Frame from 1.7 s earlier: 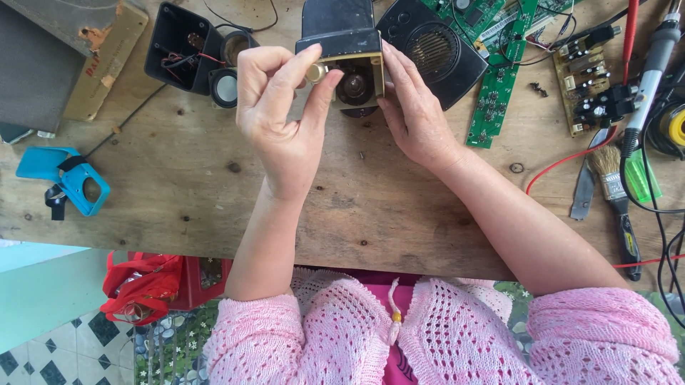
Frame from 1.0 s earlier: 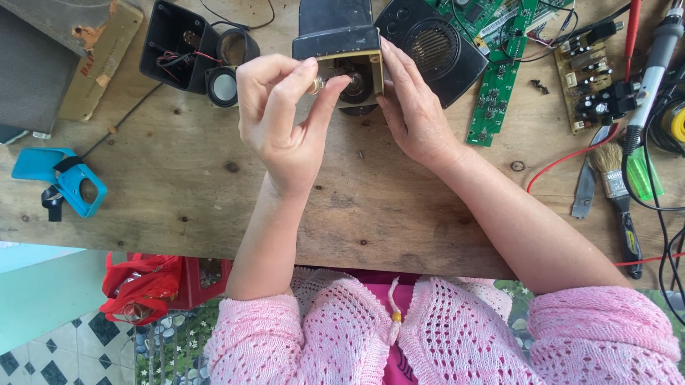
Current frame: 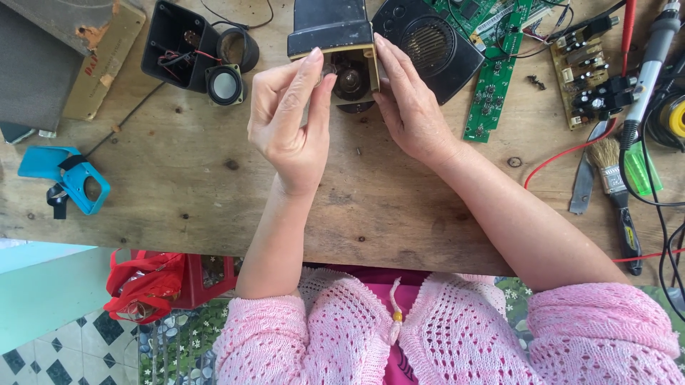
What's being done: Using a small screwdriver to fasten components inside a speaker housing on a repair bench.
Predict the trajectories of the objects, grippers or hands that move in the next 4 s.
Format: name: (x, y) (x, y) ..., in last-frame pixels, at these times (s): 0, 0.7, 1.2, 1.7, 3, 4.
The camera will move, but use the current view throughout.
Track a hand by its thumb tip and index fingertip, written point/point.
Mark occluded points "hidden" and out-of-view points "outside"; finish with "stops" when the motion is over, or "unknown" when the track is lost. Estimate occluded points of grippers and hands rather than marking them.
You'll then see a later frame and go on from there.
small clear screwdriver with gold cap: (324, 72) (313, 87) hidden hidden hidden (329, 92)
left hand: (330, 72)/(315, 57) (328, 83)/(301, 73) (333, 78)/(313, 78) (334, 83)/(315, 80) (340, 92)/(326, 89) (343, 91)/(331, 80)

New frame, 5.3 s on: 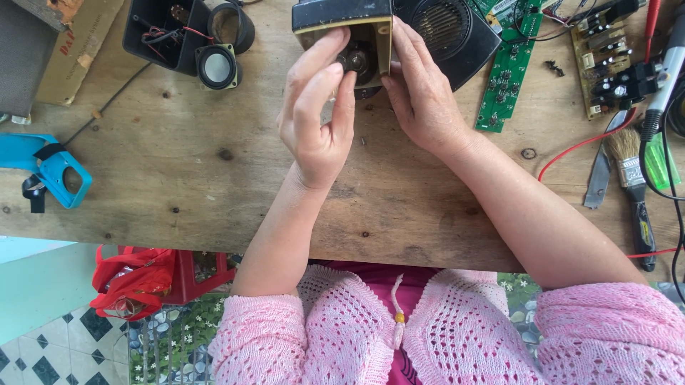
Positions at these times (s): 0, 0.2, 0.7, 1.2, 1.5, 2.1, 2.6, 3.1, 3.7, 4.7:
small clear screwdriver with gold cap: hidden hidden hidden hidden (334, 89) (336, 67) (308, 77) (311, 84) (345, 93) (340, 87)
left hand: (350, 75)/(339, 70) (351, 73)/(341, 58) (358, 74)/(354, 62) (346, 78)/(338, 51) (347, 80)/(335, 56) (332, 76)/(330, 57) (339, 68)/(339, 54) (341, 70)/(347, 54) (356, 79)/(349, 62) (348, 89)/(324, 57)

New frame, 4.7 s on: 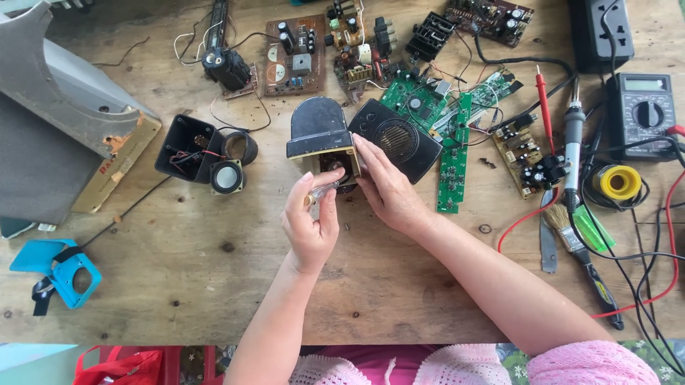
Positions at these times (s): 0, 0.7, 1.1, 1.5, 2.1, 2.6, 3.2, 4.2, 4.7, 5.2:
small clear screwdriver with gold cap: (323, 190) (311, 193) (311, 189) (315, 188) (318, 187) (336, 170) (332, 170) (346, 171) (344, 175) hidden
left hand: (330, 191)/(310, 172) (320, 191)/(293, 173) (317, 191)/(292, 170) (319, 188)/(297, 167) (327, 187)/(306, 166) (349, 174)/(331, 150) (338, 175)/(317, 151) (347, 170)/(338, 160) (347, 172)/(339, 165) (349, 180)/(347, 165)

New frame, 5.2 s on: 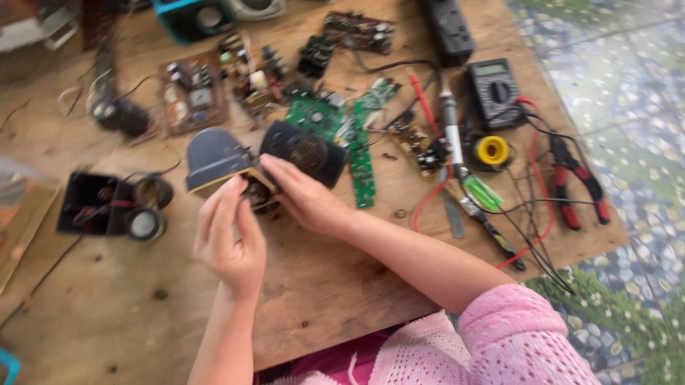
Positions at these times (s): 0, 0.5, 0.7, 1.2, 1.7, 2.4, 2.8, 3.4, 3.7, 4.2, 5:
black speaker housing with tan rim: (225, 169) (234, 163) (229, 169) (236, 169) (254, 169) (250, 183) (256, 173) (268, 177) (266, 180) (258, 179) (254, 181)
left hand: (245, 198)/(238, 185) (232, 201)/(226, 186) (239, 200)/(219, 196) (236, 196)/(218, 192) (240, 196)/(225, 187) (234, 203)/(229, 188) (236, 199)/(225, 190) (236, 199)/(227, 187) (241, 199)/(228, 188) (221, 200)/(216, 189) (236, 200)/(213, 196)
right hand: (276, 193)/(263, 159) (273, 195)/(260, 166) (265, 196)/(254, 169) (264, 192)/(254, 164) (269, 191)/(262, 162) (270, 191)/(259, 164) (271, 190)/(263, 162) (275, 191)/(266, 162) (272, 191)/(265, 162) (275, 190)/(264, 163) (258, 197)/(253, 170)

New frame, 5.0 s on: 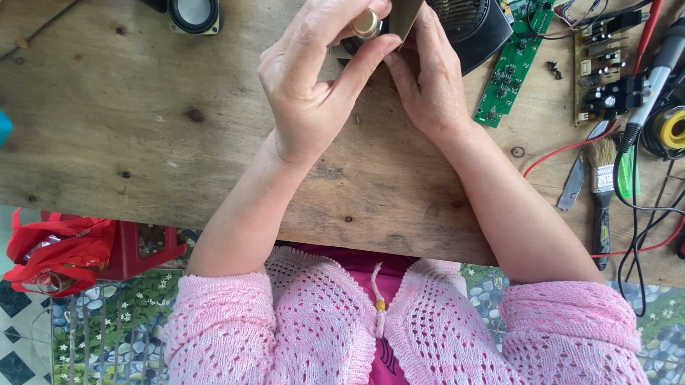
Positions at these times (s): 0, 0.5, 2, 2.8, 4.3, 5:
small clear screwdriver with gold cap: (366, 25) (367, 15) (378, 22) (380, 22) (325, 14) (323, 14)
black speaker housing with tan rim: (392, 17) (391, 19) (403, 23) (404, 24) (373, 22) (372, 22)
left hand: (393, 35)/(376, 5) (368, 32)/outside (381, 35)/(393, 6) (388, 38)/(382, 0) (333, 26)/outside (332, 25)/outside
right hand: (385, 46)/outside (382, 49)/(399, 4) (383, 44)/(393, 20) (381, 42)/(393, 22) (384, 44)/(395, 11) (384, 44)/(395, 10)

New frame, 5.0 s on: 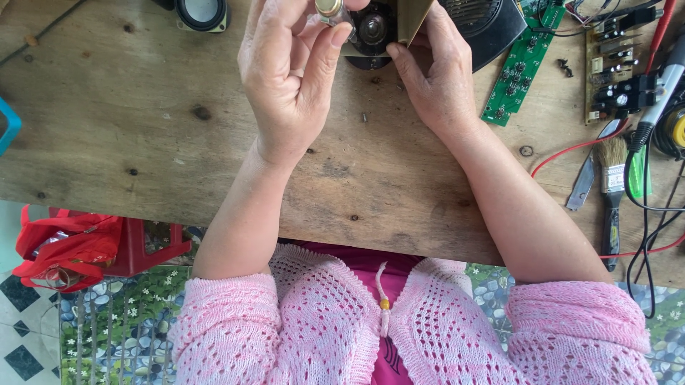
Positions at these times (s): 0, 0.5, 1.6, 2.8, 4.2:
small clear screwdriver with gold cap: (333, 12) (333, 15) (345, 18) (375, 24) hidden
black speaker housing with tan rim: (380, 19) (379, 20) (385, 24) (401, 22) (408, 11)
left hand: (342, 23)/outside (347, 27)/outside (345, 35)/outside (382, 37)/(378, 5) (404, 39)/(401, 7)
right hand: (392, 41)/(404, 7) (392, 42)/(405, 5) (391, 43)/(403, 8) (390, 41)/(401, 10) (396, 40)/outside

